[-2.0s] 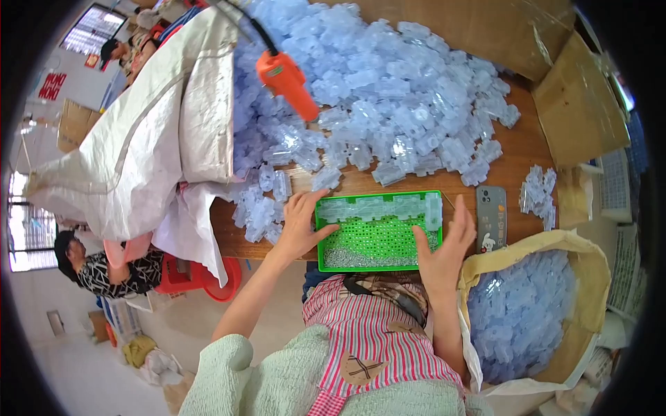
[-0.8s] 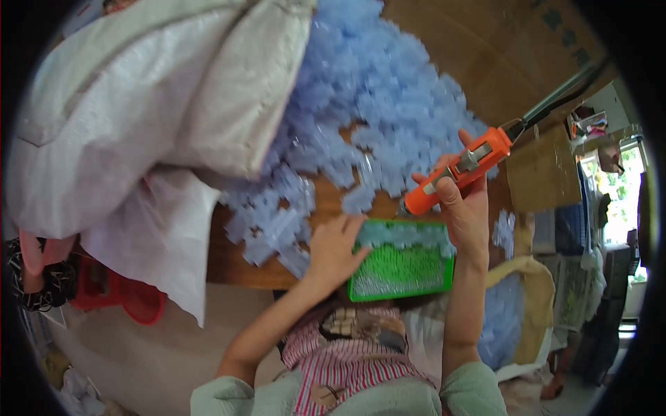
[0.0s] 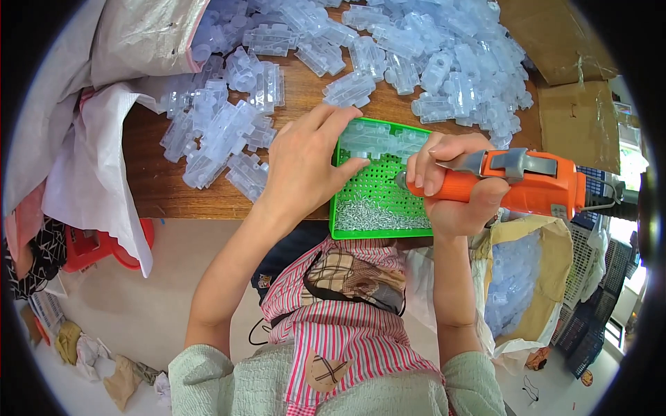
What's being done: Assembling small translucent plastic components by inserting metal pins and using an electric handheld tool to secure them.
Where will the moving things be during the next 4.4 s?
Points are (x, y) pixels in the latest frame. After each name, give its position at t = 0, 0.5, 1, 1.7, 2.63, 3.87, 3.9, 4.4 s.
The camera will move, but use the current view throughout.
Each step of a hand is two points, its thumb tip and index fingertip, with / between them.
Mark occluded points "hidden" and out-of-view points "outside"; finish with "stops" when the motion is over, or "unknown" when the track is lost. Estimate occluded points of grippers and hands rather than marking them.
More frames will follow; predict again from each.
orange electric screwdriver: (499, 181) (488, 178) (507, 161) (494, 155) (478, 176) (515, 157) (512, 156) (501, 151)
right hand: (514, 194)/(438, 146) (494, 187)/(420, 142) (563, 212)/(453, 105) (517, 183)/(406, 99) (499, 197)/(410, 140) (568, 189)/(474, 101) (570, 193)/(475, 102) (534, 166)/(438, 109)

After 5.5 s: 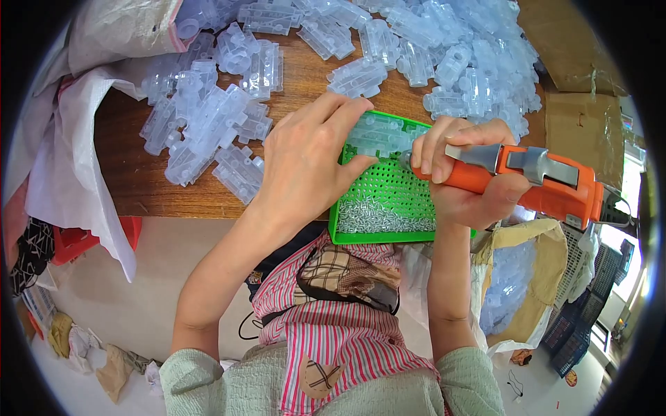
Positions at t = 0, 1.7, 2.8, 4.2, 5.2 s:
orange electric screwdriver: (510, 177) (535, 203) (550, 210) (553, 217) (553, 200)
green perforated tray of metal pins: (390, 181) (407, 186) hidden (413, 186) (413, 186)
bunch of translucent plastic components: (376, 136) (398, 140) stops
bunch of translucent plastic components: hidden (435, 147) hidden (450, 153) (445, 151)
left hand: (358, 155)/(364, 109) (386, 165)/(411, 103) unknown
right hand: (538, 198)/(455, 132) (548, 214)/(488, 149) (572, 254)/(531, 159) (573, 252)/(534, 169) (571, 229)/(522, 144)

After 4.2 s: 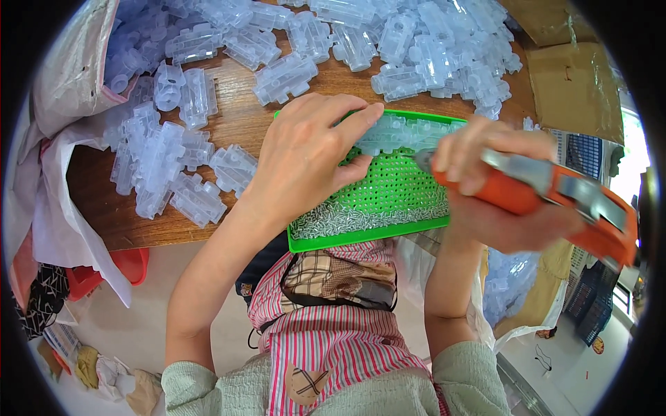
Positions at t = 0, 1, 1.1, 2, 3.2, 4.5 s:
orange electric screwdriver: (536, 196) (533, 171) (548, 186) (508, 178) (495, 160) (529, 183)
green perforated tray of metal pins: (369, 181) (369, 181) (369, 181) (369, 181) (355, 178) (372, 180)
bunch of translucent plastic components: (408, 135) (401, 134) (409, 132) (397, 133) hidden (426, 135)
left hand: (355, 150)/(381, 107) (356, 153)/(379, 108) (356, 152)/(378, 108) (354, 152)/(380, 107) (362, 151)/(362, 82) (400, 148)/(425, 111)
right hand: (571, 238)/(497, 135) (565, 208)/(479, 106) (577, 218)/(500, 117) (526, 190)/(442, 133) (531, 184)/(398, 101) (532, 192)/(468, 132)

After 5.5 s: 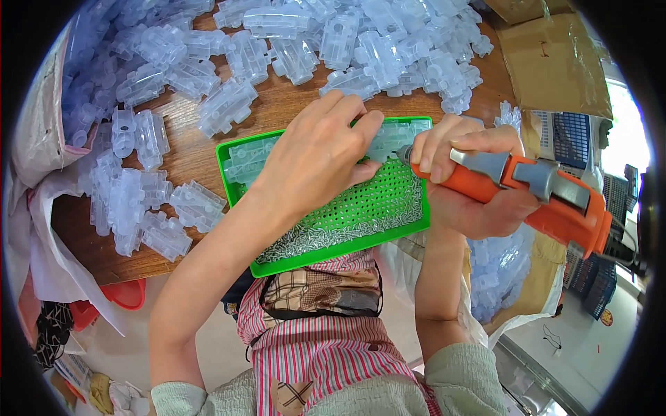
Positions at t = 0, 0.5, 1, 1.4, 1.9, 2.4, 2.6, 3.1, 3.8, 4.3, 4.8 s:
orange electric screwdriver: (515, 189) (529, 213) (542, 204) (552, 195) (540, 179) (526, 166) (525, 173) (526, 204) (524, 212) (520, 176) (502, 175)
left hand: (366, 161)/(377, 118) (366, 160)/(376, 117) (364, 157)/(376, 115) (365, 161)/(374, 118) (366, 161)/(375, 116) (365, 162)/(376, 117) (365, 162)/(376, 116) (366, 161)/(375, 118) (365, 160)/(377, 116) (369, 165)/(366, 130) (368, 162)/(364, 126)
right hand: (541, 224)/(463, 137) (537, 259)/(473, 146) unknown

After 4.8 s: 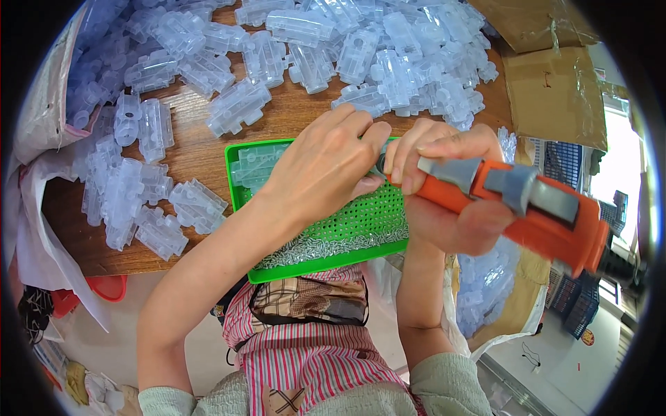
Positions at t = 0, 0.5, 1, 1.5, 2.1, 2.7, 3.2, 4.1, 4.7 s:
orange electric screwdriver: (499, 203) (588, 127) hidden hidden hidden hidden hidden hidden hidden
bunch of translucent plastic components: (256, 166) (256, 166) (300, 156) (305, 161) (371, 156) hidden hidden hidden hidden
bunch of translucent plastic components: (383, 159) (379, 159) (384, 157) (374, 164) (457, 225) (475, 274) hidden hidden hidden
translucent plastic component: (426, 169) (426, 169) (426, 169) (426, 169) (426, 169) (426, 169) (426, 169) (308, 202) (303, 244)
left hand: (369, 177)/(370, 143) (370, 180)/(380, 112) (275, 206)/(280, 157) (301, 192)/(315, 144) (376, 211)/(365, 137) (523, 296)/(534, 282) (513, 265)/(513, 251) (282, 233)/(289, 172) (297, 276)/(291, 229)
right hand: (522, 221)/(434, 141) (517, 124)/(491, 48) (391, 186)/(424, 156) (379, 182)/(421, 159) (487, 242)/(475, 213) (499, 265)/(504, 264) (514, 350)/(528, 335) (458, 94)/(507, 52) unknown

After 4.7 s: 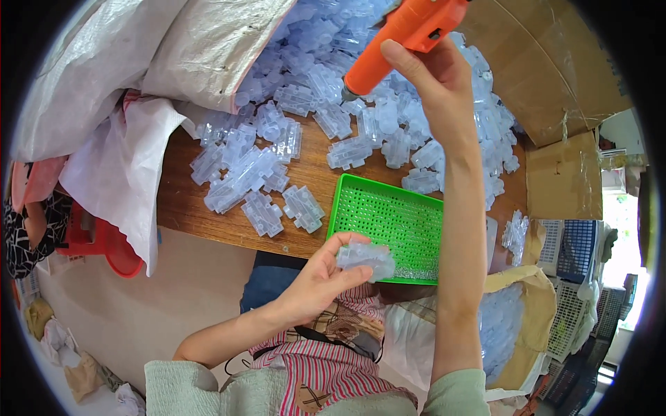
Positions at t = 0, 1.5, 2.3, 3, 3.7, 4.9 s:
orange electric screwdriver: (404, 36) (523, 219) outside outside (495, 170) (485, 239)
green perforated tray of metal pins: (390, 229) (390, 229) (390, 228) (382, 220) (387, 214) (387, 214)
translucent plastic component: (366, 260) (378, 257) (356, 243) (357, 239) (374, 264) (365, 267)
left hand: (366, 272)/(367, 242) (388, 261)/(384, 236) (376, 249)/(369, 225) (372, 243)/(368, 220) (375, 266)/(380, 247) (372, 273)/(368, 244)
right hand: (388, 52)/(393, 22) (504, 218)/(496, 183) (458, 228)/(456, 235) (455, 218)/(453, 227) (469, 166)/(449, 154) (542, 268)/(484, 196)

